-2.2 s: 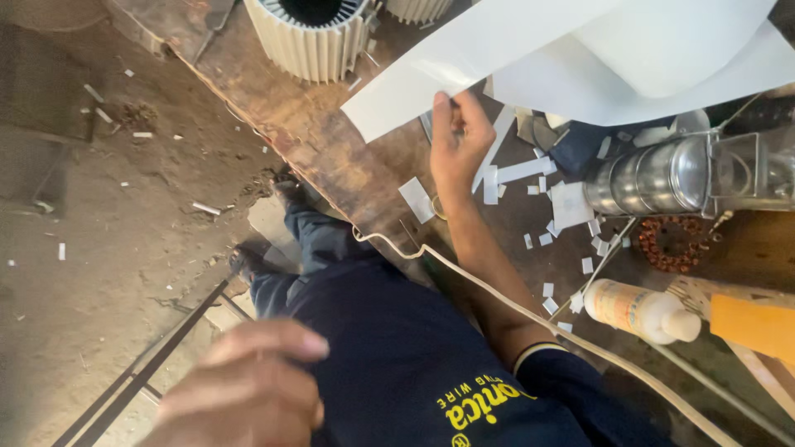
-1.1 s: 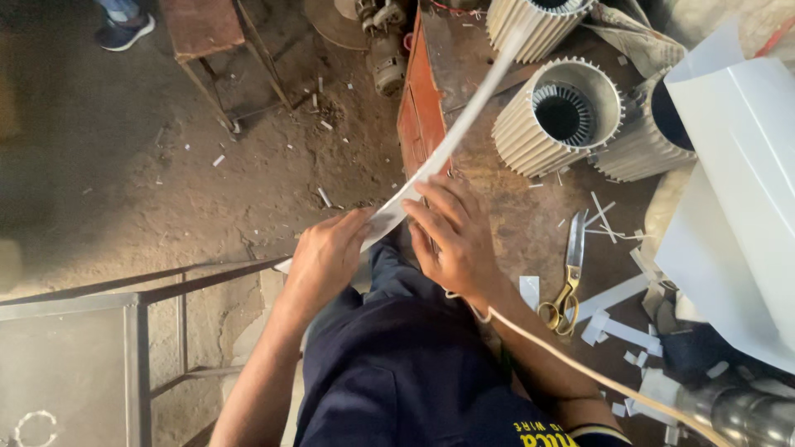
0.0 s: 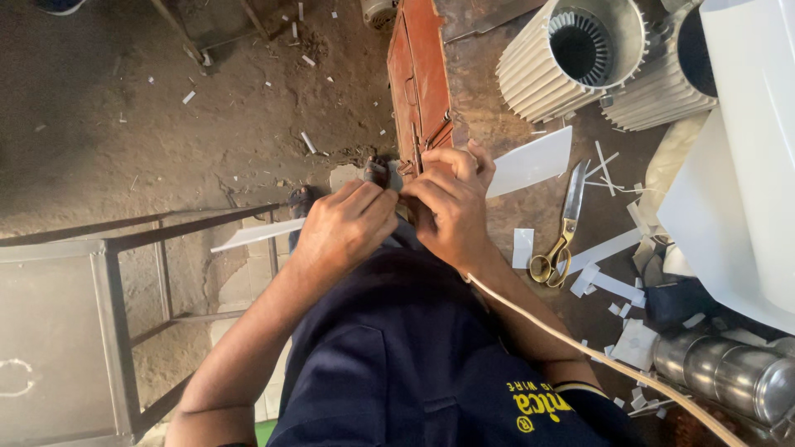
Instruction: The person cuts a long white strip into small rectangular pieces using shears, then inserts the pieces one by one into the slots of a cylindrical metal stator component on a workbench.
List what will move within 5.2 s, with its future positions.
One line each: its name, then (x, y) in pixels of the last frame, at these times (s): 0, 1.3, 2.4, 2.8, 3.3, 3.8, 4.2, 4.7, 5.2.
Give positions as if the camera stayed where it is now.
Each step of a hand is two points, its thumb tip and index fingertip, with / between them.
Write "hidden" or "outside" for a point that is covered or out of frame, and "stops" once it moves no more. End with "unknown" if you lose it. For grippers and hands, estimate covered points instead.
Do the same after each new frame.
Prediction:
long white plastic strip: (404, 202) (390, 228) (391, 228) (400, 187) (523, 156) (520, 144) stops
small white template piece: (523, 248) (523, 248) (523, 248) (523, 248) (527, 238) (512, 244) (410, 217) (381, 154) (397, 149)
left hand: (386, 223)/(383, 216) (359, 244)/(347, 204) (268, 247)/(267, 249) (350, 187)/(351, 180) (519, 145)/(521, 134) (389, 155)/(382, 132) (406, 211)/(409, 207) (377, 148)/(380, 147) (395, 145)/(391, 133)
right hand: (413, 195)/(406, 196) (403, 222)/(402, 220) (503, 197)/(503, 198) (568, 244)/(571, 241) (523, 254)/(529, 243) (510, 247)/(515, 230) (415, 223)/(428, 188) (509, 287)/(516, 274) (539, 264)/(552, 243)

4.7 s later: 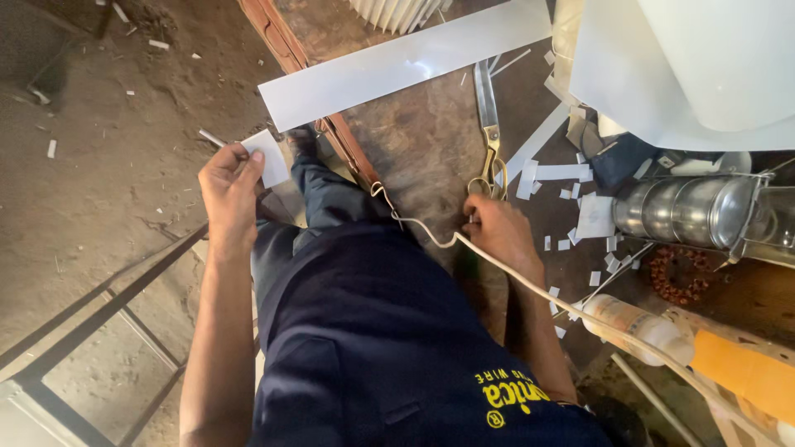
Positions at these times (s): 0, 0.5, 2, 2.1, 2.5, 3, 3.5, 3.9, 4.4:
long white plastic strip: (410, 61) (410, 61) (411, 106) (412, 136) (386, 104) (413, 100) (409, 92) (411, 80) (414, 79)
brass-handled shears: (491, 137) (485, 150) (512, 199) (512, 199) (512, 199) (512, 199) (465, 176) (437, 163) (459, 179)
small white template piece: (266, 158) (287, 138) (327, 225) (311, 252) (262, 243) (299, 188) (302, 170) (307, 160) (311, 150)
left hand: (257, 154)/(260, 151) (280, 135)/(270, 124) (318, 224)/(308, 213) (303, 249)/(295, 240) (248, 244)/(237, 240) (289, 187)/(285, 178) (292, 171)/(283, 163) (296, 158)/(289, 151) (300, 150)/(290, 140)
right hand: (464, 227)/(466, 211) (485, 190)/(489, 164) (440, 107)/(430, 93) (471, 98)/(481, 63) (495, 64)/(472, 63) (396, 89)/(387, 91) (392, 81)/(383, 83) (464, 164)/(465, 147) (484, 209)/(495, 190)

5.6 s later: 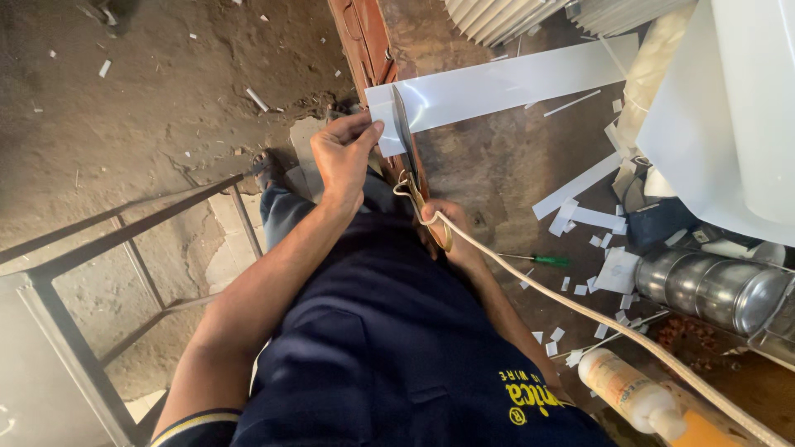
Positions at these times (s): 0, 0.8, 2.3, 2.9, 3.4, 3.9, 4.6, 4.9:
long white plastic strip: (507, 83) (500, 83) (526, 79) (526, 79) (519, 76) stops
brass-handled shears: (414, 178) (403, 175) (435, 164) (474, 167) (477, 187) (454, 173) (446, 160) (443, 163)
small white cut rectangle: hidden hidden (416, 112) (525, 156) stops
right hand: (421, 212)/(421, 226) (405, 215)/(419, 229) (418, 205)/(425, 220) (435, 209)/(437, 227) (466, 233)/(461, 245) (446, 218)/(437, 235) (419, 212)/(429, 231) (420, 214)/(431, 231)

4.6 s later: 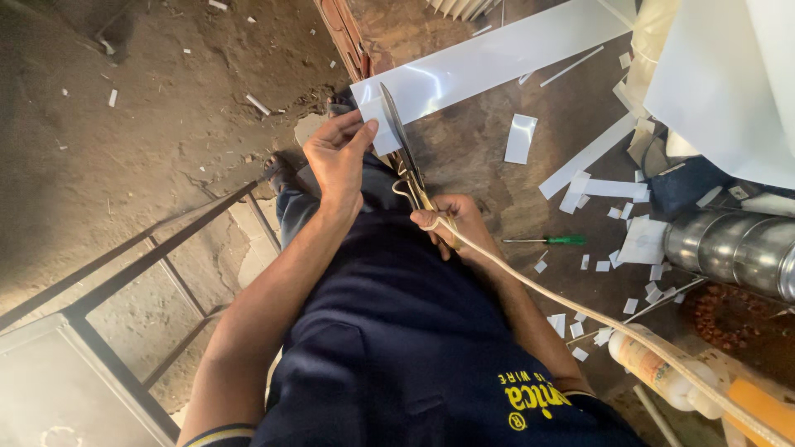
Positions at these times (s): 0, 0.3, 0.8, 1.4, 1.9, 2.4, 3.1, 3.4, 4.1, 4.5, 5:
long white plastic strip: (494, 58) (494, 57) (488, 67) (494, 69) (501, 60) (501, 60) (489, 60) (489, 60) (486, 63) (485, 74) (487, 73)
brass-handled shears: (411, 171) (412, 173) (406, 170) (405, 173) (451, 155) (438, 174) (447, 199) (423, 179) (414, 175) (414, 175) (410, 170)
small white template piece: (381, 127) (378, 120) (370, 112) (369, 115) (405, 118) (389, 128) (383, 116) (384, 117) (380, 118) (376, 107) (377, 111)
left hand: (373, 122)/(366, 112) (369, 117)/(362, 108) (361, 109)/(354, 96) (362, 110)/(354, 96) (397, 111)/(400, 106) (384, 125)/(371, 113) (376, 113)/(367, 100) (377, 114)/(368, 100) (372, 117)/(366, 103) (368, 102)/(359, 87) (368, 108)/(361, 92)
right hand: (413, 214)/(427, 231) (415, 215)/(430, 231) (417, 203)/(421, 227) (401, 209)/(419, 227) (446, 205)/(450, 217) (439, 207)/(446, 230) (471, 226)/(466, 243) (444, 205)/(430, 225) (410, 212)/(422, 227) (421, 210)/(427, 230) (411, 207)/(424, 226)

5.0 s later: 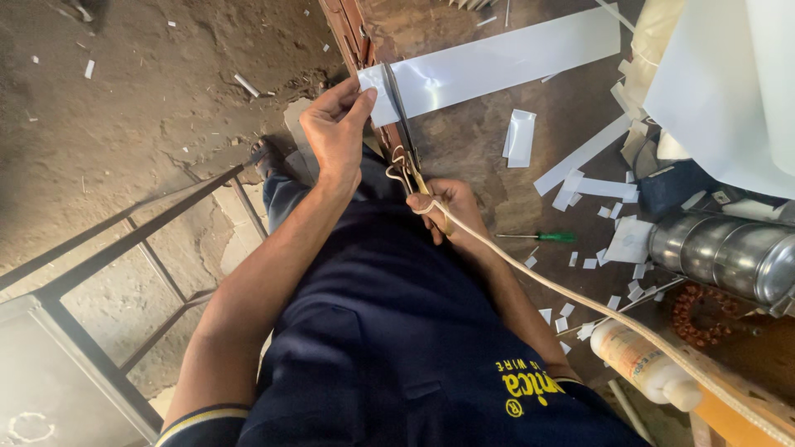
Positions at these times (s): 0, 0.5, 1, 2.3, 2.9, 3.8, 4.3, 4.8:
long white plastic strip: (493, 63) (521, 59) (489, 52) (486, 63) (482, 65) (478, 72) (478, 73) (489, 74)
brass-handled shears: (410, 159) (434, 142) (442, 152) (424, 180) (410, 167) (411, 172) (406, 161) (405, 164)
small white template piece: (379, 97) (400, 99) hidden (383, 100) (380, 103) (377, 91) stops
small white cut rectangle: hidden (411, 90) (505, 135) stops
left hand: (370, 93)/(363, 77) (398, 98)/(389, 82) (383, 124)/(391, 101) (379, 100)/(364, 76) (375, 102)/(365, 78) (372, 87)/(363, 70) (370, 92)/(362, 73) (371, 94)/(360, 75)
right hand: (410, 197)/(422, 217) (425, 191)/(433, 207) (440, 205)/(442, 220) (452, 219)/(433, 232) (418, 200)/(411, 217) (412, 207)/(421, 225) (406, 195)/(411, 213) (397, 203)/(412, 218)

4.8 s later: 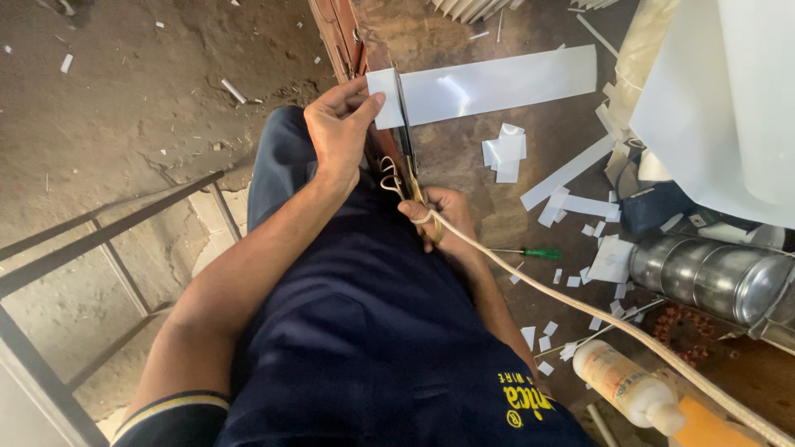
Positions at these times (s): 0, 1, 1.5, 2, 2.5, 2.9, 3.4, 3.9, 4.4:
long white plastic strip: (494, 84) (460, 81) (465, 75) (472, 67) (472, 68) (472, 68) (473, 70) (475, 79) (477, 82)
brass-handled shears: (410, 165) (429, 174) (436, 177) (432, 189) (413, 165) (411, 160) (410, 161) (413, 159) (412, 155)
small white template piece: (385, 99) (355, 120) (376, 106) (384, 93) (386, 95) stops
small white cut rectangle: (390, 96) (500, 139) stops
left hand: (381, 95)/(371, 77) (353, 113)/(350, 96) (371, 103)/(360, 81) (380, 91)/(368, 65) (380, 91)/(367, 67) (381, 92)/(367, 68) (380, 92)/(368, 69) (386, 91)/(372, 69) (386, 94)/(372, 72)
right hand: (401, 203)/(414, 220) (430, 207)/(432, 226) (445, 214)/(436, 229) (462, 225)/(440, 239) (434, 192)/(416, 213) (413, 198)/(412, 214) (407, 205)/(417, 220) (424, 195)/(416, 215) (402, 195)/(413, 211)

